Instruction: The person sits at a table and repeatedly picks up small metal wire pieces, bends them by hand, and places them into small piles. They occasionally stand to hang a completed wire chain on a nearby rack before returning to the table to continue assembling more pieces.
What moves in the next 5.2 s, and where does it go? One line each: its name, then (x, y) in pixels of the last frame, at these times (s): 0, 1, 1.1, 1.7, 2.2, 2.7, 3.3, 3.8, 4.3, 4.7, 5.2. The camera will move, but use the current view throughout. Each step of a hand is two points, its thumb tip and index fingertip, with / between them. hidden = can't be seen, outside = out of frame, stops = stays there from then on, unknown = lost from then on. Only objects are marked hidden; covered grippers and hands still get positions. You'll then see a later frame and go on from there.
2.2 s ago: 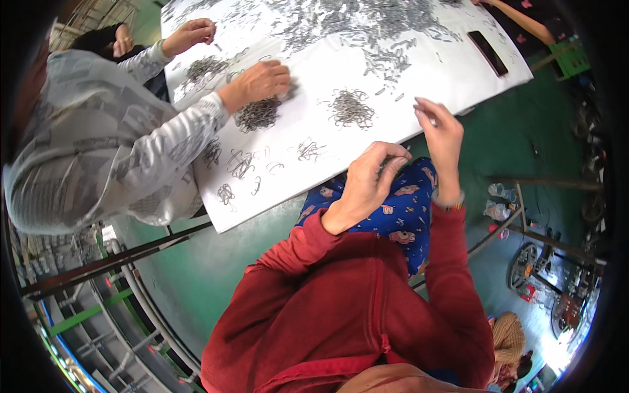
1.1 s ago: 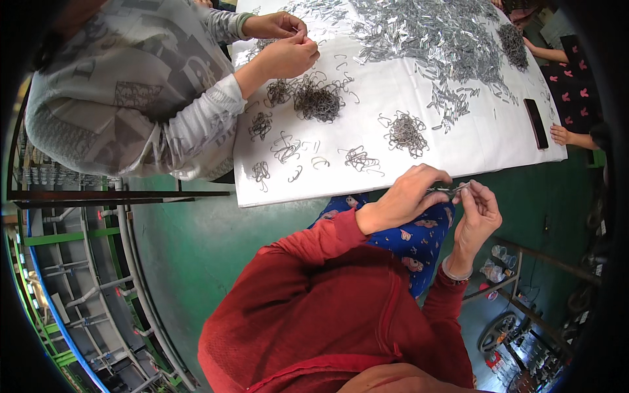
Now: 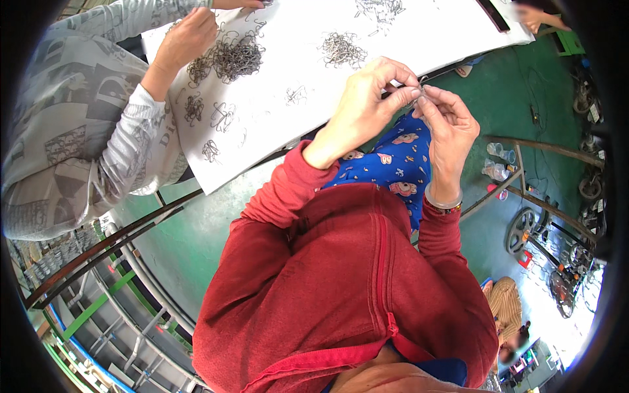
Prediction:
chain of wire hooks and metal tabs: (421, 88) (414, 93) (413, 93) (421, 87) (406, 96) (405, 103) (433, 86) (428, 87) (424, 83) (420, 82) (418, 73)
left hand: (413, 94)/(412, 84) (402, 102)/(402, 97) (401, 102)/(401, 97) (410, 95)/(410, 87) (372, 95)/(366, 73) (272, 66)/(273, 62) (425, 86)/(425, 79) (418, 88)/(420, 83) (412, 88)/(411, 84) (404, 87)/(404, 81) (405, 82)/(403, 76)
right hand: (422, 100)/(425, 87) (383, 39)/(373, 32) (381, 38)/(372, 34) (429, 77)/(432, 52) (435, 90)/(438, 79) (438, 95)/(441, 84) (433, 94)/(437, 84) (429, 98)/(433, 88) (401, 20)/(395, 17) (391, 22)/(389, 17) (430, 68)/(434, 54)

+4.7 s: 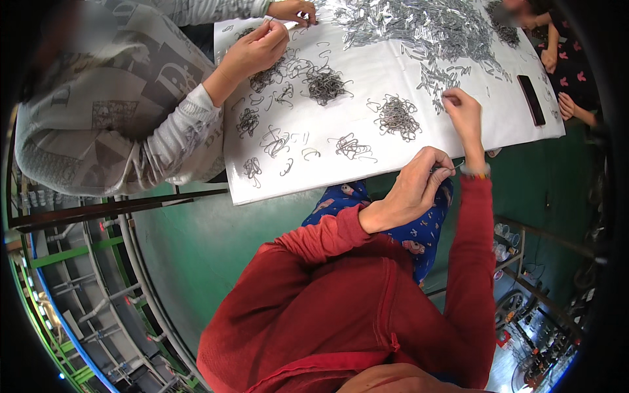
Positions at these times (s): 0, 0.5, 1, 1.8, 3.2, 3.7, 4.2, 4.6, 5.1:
chain of wire hooks and metal tabs: (456, 169) (456, 161) (443, 176) (439, 197) (464, 173) (450, 187) (446, 172) (451, 165) (438, 171)
left hand: (443, 170)/(444, 165) (444, 166)/(444, 160) (327, 111)/(329, 103) (346, 104)/(345, 104) (454, 175)/(456, 172) (440, 187)/(444, 183) (438, 181)/(438, 173) (439, 177)/(438, 168) (426, 177)/(426, 161)
right hand: (444, 100)/(444, 95) (468, 159)/(474, 148) (473, 178)/(480, 171) (470, 194)/(477, 189) (471, 182)/(478, 171) (436, 102)/(434, 97) (453, 129)/(453, 121) (460, 162)/(465, 152) (456, 169)/(461, 160)

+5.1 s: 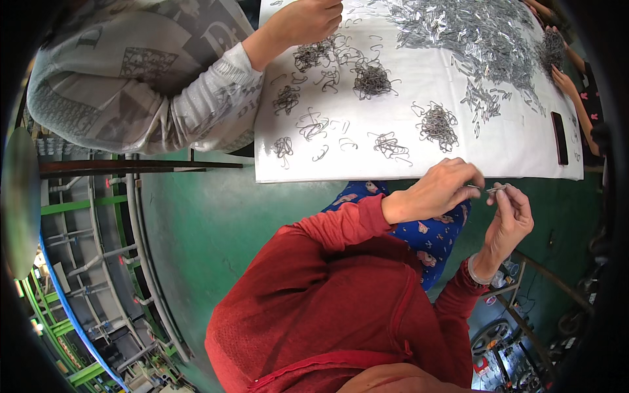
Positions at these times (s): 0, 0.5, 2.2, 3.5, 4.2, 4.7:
chain of wire hooks and metal tabs: (485, 191) (464, 193) (543, 353) outside hidden hidden
left hand: (473, 194)/(477, 179) (314, 76)/(312, 74) (526, 212)/(522, 211) (473, 173)/(471, 171) stops

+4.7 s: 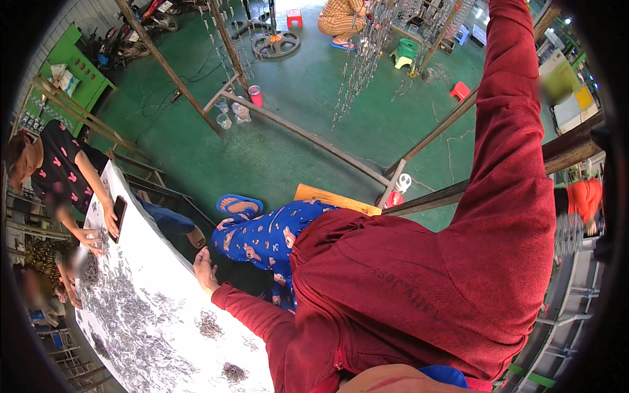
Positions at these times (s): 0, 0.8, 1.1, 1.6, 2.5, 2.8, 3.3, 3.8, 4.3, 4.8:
chain of wire hooks and metal tabs: hidden hidden hidden hidden hidden hidden (189, 304) (200, 315) (202, 317) (197, 302)
left hand: (204, 250)/(206, 248) (244, 302)/(248, 302) (228, 368)/(218, 377) (225, 381)/(217, 389) (220, 332)/(220, 331) (210, 320)/(211, 320) (191, 307)/(192, 305) (200, 320)/(199, 319) (205, 319)/(203, 320) (210, 302)/(206, 307)
right hand: (538, 30)/(537, 21) (136, 140)/(113, 140) (135, 150)/(119, 138) (157, 129)/(145, 126) (176, 278)/(173, 278) (174, 284)/(173, 286) (191, 298)/(186, 300) (183, 293)/(180, 295) (178, 295)/(172, 298) (191, 299)/(179, 300)

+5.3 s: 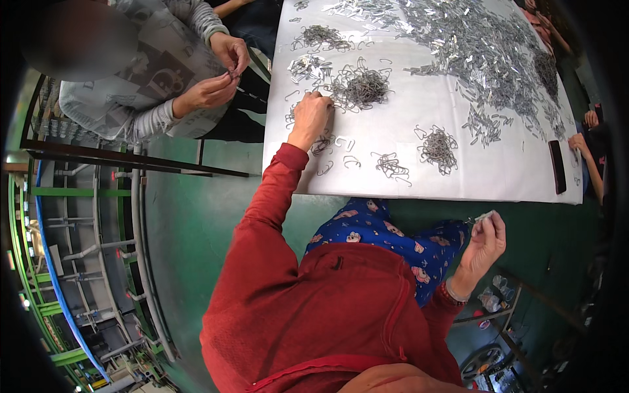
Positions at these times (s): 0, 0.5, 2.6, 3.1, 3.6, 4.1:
chain of wire hooks and metal tabs: (479, 218) (467, 225) (474, 212) (474, 216) (484, 235) (485, 237)
left hand: (331, 106)/(330, 104) (429, 165)/(429, 162) (461, 218)/(462, 212) (349, 109)/(348, 106) (370, 118)/(373, 113) (368, 107)/(366, 99)
right hand: (485, 220)/(493, 210) (475, 227)/(482, 220) (482, 213)/(496, 197) (487, 222)/(495, 214) (495, 240)/(503, 231) (500, 243)/(507, 235)

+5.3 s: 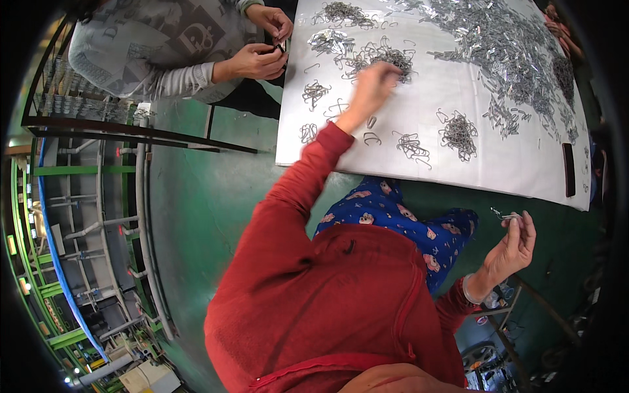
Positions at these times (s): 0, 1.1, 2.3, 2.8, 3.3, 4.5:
chain of wire hooks and metal tabs: (503, 215) (504, 209) (507, 197) (502, 197) (485, 208) (497, 211)
left hand: (395, 77)/(398, 72) (495, 207)/(501, 204) (495, 203)/(492, 196) (487, 210)/(485, 200) (310, 136)/(301, 136) (299, 131)/(300, 127)
right hand: (515, 221)/(524, 212) (504, 215)/(510, 205) (514, 199)/(522, 188) (512, 203)/(519, 193) (509, 212)/(515, 203) (524, 225)/(531, 216)

